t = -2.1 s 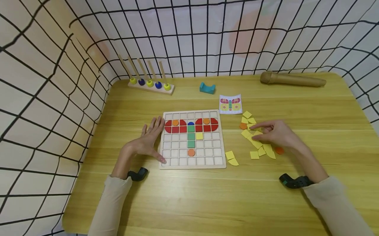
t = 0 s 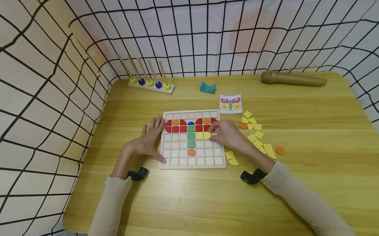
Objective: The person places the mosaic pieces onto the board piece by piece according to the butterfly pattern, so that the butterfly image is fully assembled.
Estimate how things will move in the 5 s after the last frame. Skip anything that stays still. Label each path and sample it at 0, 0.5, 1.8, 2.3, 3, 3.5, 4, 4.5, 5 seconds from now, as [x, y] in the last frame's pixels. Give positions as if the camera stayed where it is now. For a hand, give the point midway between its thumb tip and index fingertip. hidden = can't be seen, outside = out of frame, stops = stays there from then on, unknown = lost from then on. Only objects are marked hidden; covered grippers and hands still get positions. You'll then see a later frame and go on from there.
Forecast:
yellow quarter-circle tile: [250, 127] [250, 127] [250, 128] [251, 127] [215, 138] stops
right hand: [211, 136] [210, 137] [250, 129] [248, 128] [216, 140] [217, 137] [217, 136] [218, 134] [248, 127]

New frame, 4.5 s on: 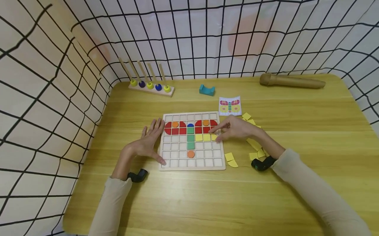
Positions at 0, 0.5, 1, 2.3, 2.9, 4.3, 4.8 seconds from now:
orange disc: [241, 128] [241, 128] [241, 128] [208, 145] stops
yellow square tile: [257, 128] [257, 128] [257, 128] [257, 128] [257, 128] [259, 128] [231, 133]
right hand: [217, 136] [247, 128] [243, 130] [209, 146] [212, 142] [260, 129] [233, 134]

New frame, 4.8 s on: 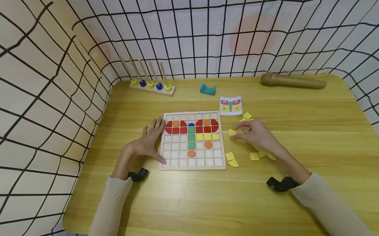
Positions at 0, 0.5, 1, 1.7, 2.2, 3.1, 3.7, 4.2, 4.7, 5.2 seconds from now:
yellow square tile: [232, 132] [201, 145] stops
yellow square tile: [258, 137] [258, 137] [258, 137] [258, 137] [258, 137] [257, 137] [234, 139] [217, 143] stops
right hand: [234, 134] [204, 146] [202, 145] [233, 134] [260, 136] [260, 138] [237, 140] [220, 145] [218, 145] [247, 137]

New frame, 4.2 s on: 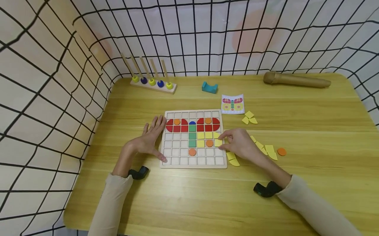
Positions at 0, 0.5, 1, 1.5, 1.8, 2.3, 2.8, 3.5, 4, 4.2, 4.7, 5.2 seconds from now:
yellow quarter-circle tile: [253, 121] [253, 121] [253, 121] [253, 121] [253, 121] [253, 121] [252, 124] [246, 125] [217, 154] [217, 154] [218, 151] [218, 151]
right hand: [221, 144] [219, 144] [249, 137] [258, 142] [261, 143] [256, 123] [254, 124] [248, 127] [218, 153] stops

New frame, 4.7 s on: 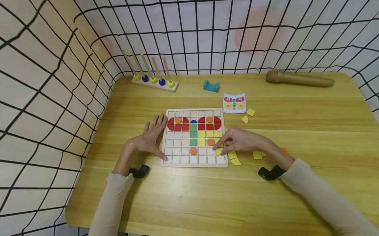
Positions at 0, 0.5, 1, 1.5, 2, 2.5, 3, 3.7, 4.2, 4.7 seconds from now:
orange disc: [285, 150] [285, 150] [285, 150] [285, 150] [285, 153] [284, 150] [286, 128] [235, 146] [212, 155] [209, 155]
right hand: [219, 153] [220, 152] [244, 135] [284, 149] [288, 153] [287, 150] [288, 129] [237, 148] [214, 156] [212, 156]

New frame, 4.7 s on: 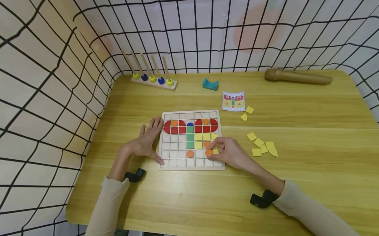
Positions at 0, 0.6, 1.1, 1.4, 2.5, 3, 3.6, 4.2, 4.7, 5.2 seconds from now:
orange disc: [209, 153] [205, 150] [191, 145] [183, 142] [190, 124] [176, 145] stops
right hand: [211, 154] [207, 151] [193, 146] [186, 143] [190, 127] [178, 145] [203, 131] [252, 138] [253, 139] [245, 134]

